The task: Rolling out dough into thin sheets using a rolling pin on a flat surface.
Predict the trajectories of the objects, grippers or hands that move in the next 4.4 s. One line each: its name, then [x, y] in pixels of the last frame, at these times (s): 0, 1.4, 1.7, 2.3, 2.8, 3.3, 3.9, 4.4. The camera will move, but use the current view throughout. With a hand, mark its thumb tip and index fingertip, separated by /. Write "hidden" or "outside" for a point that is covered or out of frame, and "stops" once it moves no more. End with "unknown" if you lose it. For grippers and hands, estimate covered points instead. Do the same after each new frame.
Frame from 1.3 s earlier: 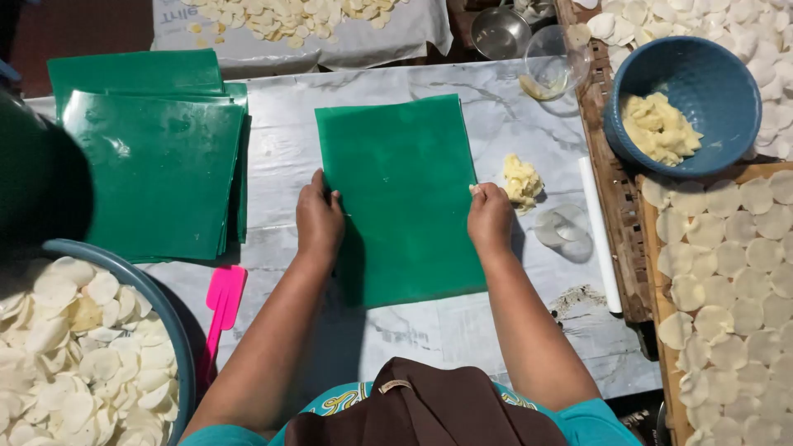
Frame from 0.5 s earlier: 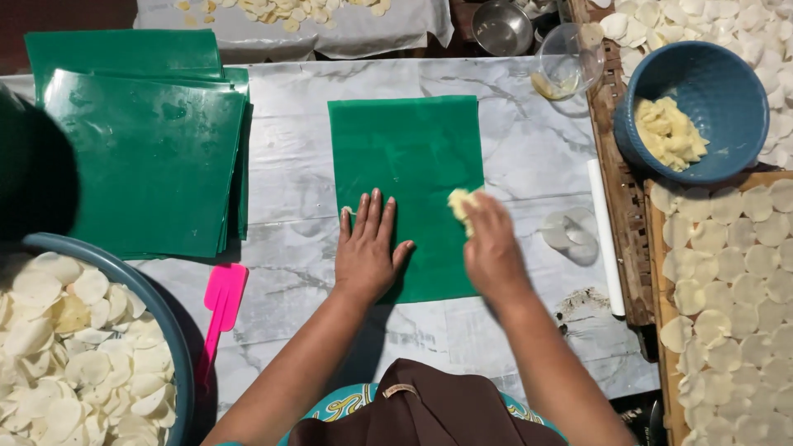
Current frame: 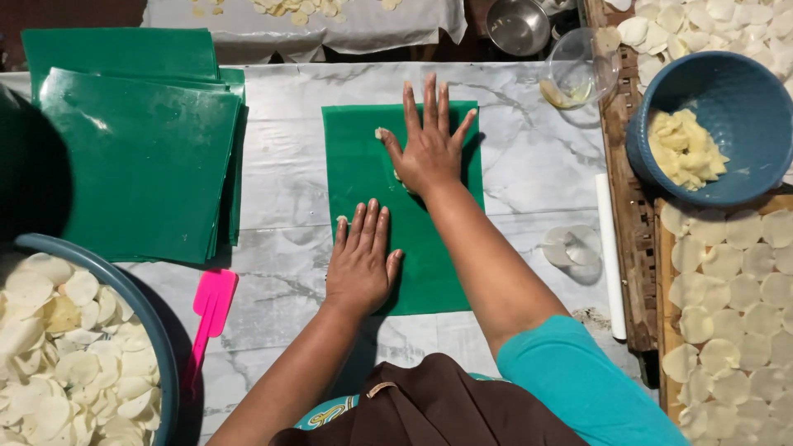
piece of yellow dough: [401, 178] hidden [410, 187] [421, 216] stops
white rolling pin: [611, 255] [614, 254] [610, 256] [495, 237] [417, 203] [434, 217] [430, 226] [431, 241]
left hand: [400, 252]/[385, 209] [444, 204]/[449, 167] [452, 207]/[453, 168] [352, 185]/[327, 136] [374, 169]/[358, 131] [396, 189]/[381, 150] [393, 212]/[378, 174] [393, 223]/[380, 189]
right hand: [380, 130]/[408, 83] [583, 305]/[612, 287] [600, 305]/[618, 299] [534, 277]/[534, 247] [436, 174]/[460, 143] [461, 214]/[474, 204] [462, 227]/[481, 192] [459, 248]/[478, 215]

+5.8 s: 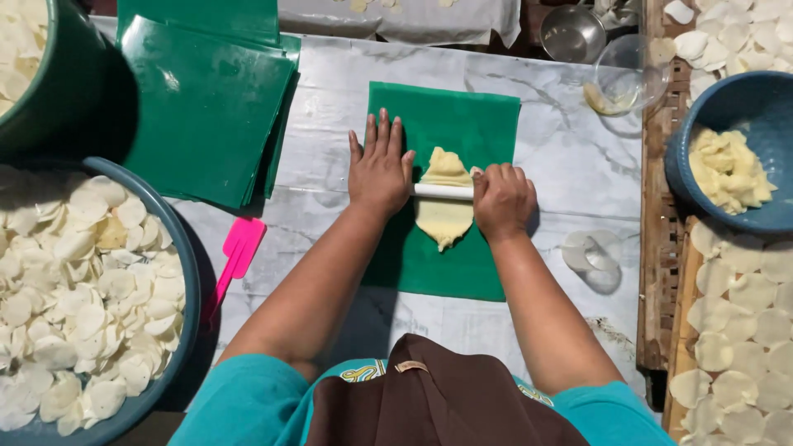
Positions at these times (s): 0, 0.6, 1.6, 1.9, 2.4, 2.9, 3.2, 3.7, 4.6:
white rolling pin: [444, 192] [445, 213] [441, 225] [443, 191] [441, 202] [442, 232] [441, 250] [441, 210] [438, 212]
left hand: [414, 152]/[398, 121] [412, 160]/[396, 126] [405, 203]/[391, 170] [407, 134]/[390, 103] [403, 154]/[388, 118] [404, 233]/[398, 201] [402, 239]/[395, 207] [406, 161]/[392, 127] [402, 170]/[387, 134]
right hand: [470, 173]/[488, 185] [485, 184]/[497, 174] [471, 222]/[489, 190] [476, 153]/[499, 122] [473, 172]/[488, 145] [478, 244]/[480, 219] [473, 262]/[486, 226] [470, 177]/[490, 142] [467, 191]/[481, 155]

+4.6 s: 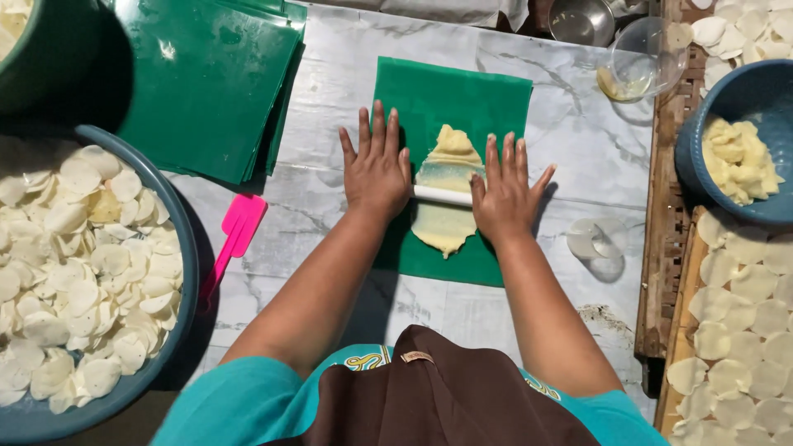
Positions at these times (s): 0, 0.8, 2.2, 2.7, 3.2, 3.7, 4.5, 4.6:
white rolling pin: [444, 196] [440, 219] [446, 187] [441, 169] [444, 170] [456, 134] [449, 160] [451, 143]
left hand: [408, 151]/[394, 112] [400, 211]/[389, 173] [410, 107]/[387, 72] [413, 139]/[393, 108] [413, 139]/[398, 103] [417, 101]/[411, 66] [415, 145]/[405, 110] [417, 114]/[406, 81]
right hand: [473, 176]/[490, 139] [476, 229]/[493, 193] [499, 130]/[523, 103] [474, 156]/[498, 123] [470, 176]/[491, 134] [494, 153]/[496, 112] [483, 160]/[506, 126] [486, 125]/[509, 95]

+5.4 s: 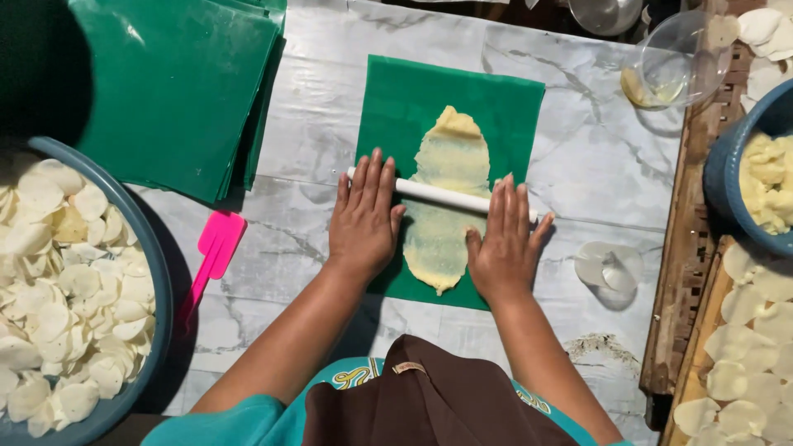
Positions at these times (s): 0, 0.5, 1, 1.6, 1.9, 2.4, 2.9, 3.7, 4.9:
white rolling pin: [446, 197] [452, 130] [446, 159] [452, 115] [460, 116] [466, 95] [452, 117] [451, 126] [451, 113]
left hand: [406, 206]/[390, 162] [419, 63]/[401, 22] [407, 132]/[397, 92] [414, 104]/[402, 67] [416, 90]/[405, 40] [420, 56]/[409, 9] [412, 84]/[400, 38] [412, 105]/[401, 60] [412, 75]/[398, 30]
right hand: [468, 228]/[498, 186] [489, 78]/[523, 39] [492, 182]/[479, 153] [499, 131]/[494, 103] [513, 142]/[506, 101] [513, 120]/[507, 89] [488, 117]/[512, 75] [482, 132]/[513, 89] [481, 105]/[514, 67]

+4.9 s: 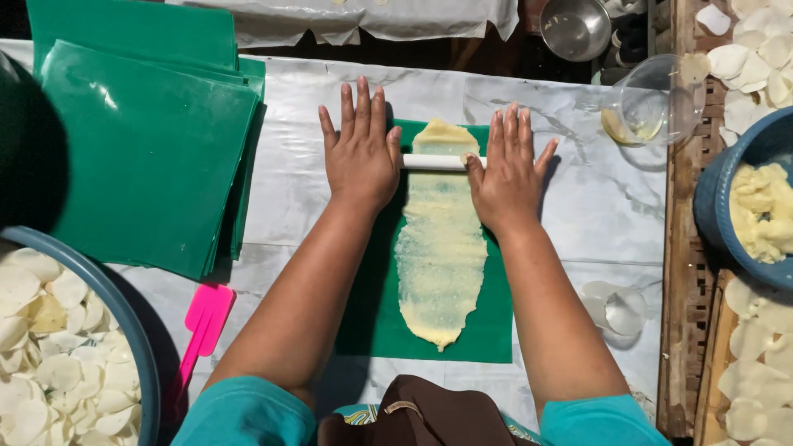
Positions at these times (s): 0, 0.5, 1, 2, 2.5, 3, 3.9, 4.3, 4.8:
white rolling pin: [439, 162] [433, 141] [439, 184] [441, 231] [434, 259] [434, 272] [430, 238] [422, 266] [426, 264]
left hand: [396, 130]/[379, 87] [393, 80]/[369, 35] [389, 180]/[377, 141] [391, 190]/[368, 148] [395, 232]/[383, 190] [397, 226]/[373, 182] [385, 160]/[362, 120] [374, 223]/[358, 184] [385, 235]/[373, 194]
right hand: [468, 153]/[497, 114] [462, 102]/[506, 60] [478, 205]/[498, 165] [499, 184]/[522, 156] [472, 239]/[501, 203] [475, 226]/[506, 190] [468, 188]/[493, 146] [453, 249]/[472, 209] [456, 243]/[473, 203]

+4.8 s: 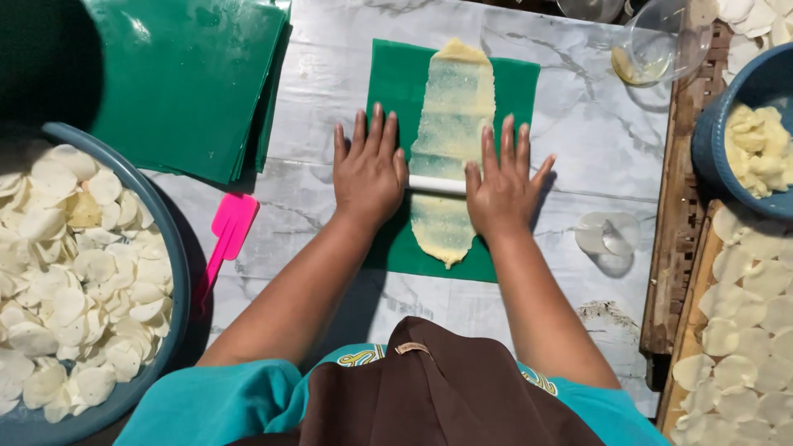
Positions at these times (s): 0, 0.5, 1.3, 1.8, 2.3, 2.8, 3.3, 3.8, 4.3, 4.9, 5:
white rolling pin: [439, 185] [445, 206] [444, 214] [444, 220] [441, 230] [442, 230] [443, 232] [427, 186] [429, 219] [438, 232] [438, 241]
left hand: [402, 152]/[393, 113] [424, 152]/[396, 112] [419, 179]/[402, 134] [418, 193]/[405, 150] [406, 195]/[391, 153] [407, 195]/[395, 156] [401, 230]/[403, 214] [377, 207]/[376, 189] [378, 222]/[379, 208] [418, 216]/[407, 179] [413, 234]/[408, 195]
right hand: [468, 165]/[486, 126] [479, 159]/[505, 124] [472, 190]/[496, 153] [472, 200]/[494, 165] [478, 203]/[497, 166] [479, 204]/[498, 171] [442, 281]/[443, 263] [450, 247]/[449, 240] [502, 232]/[520, 203] [468, 225]/[492, 189] [466, 247]/[492, 211]

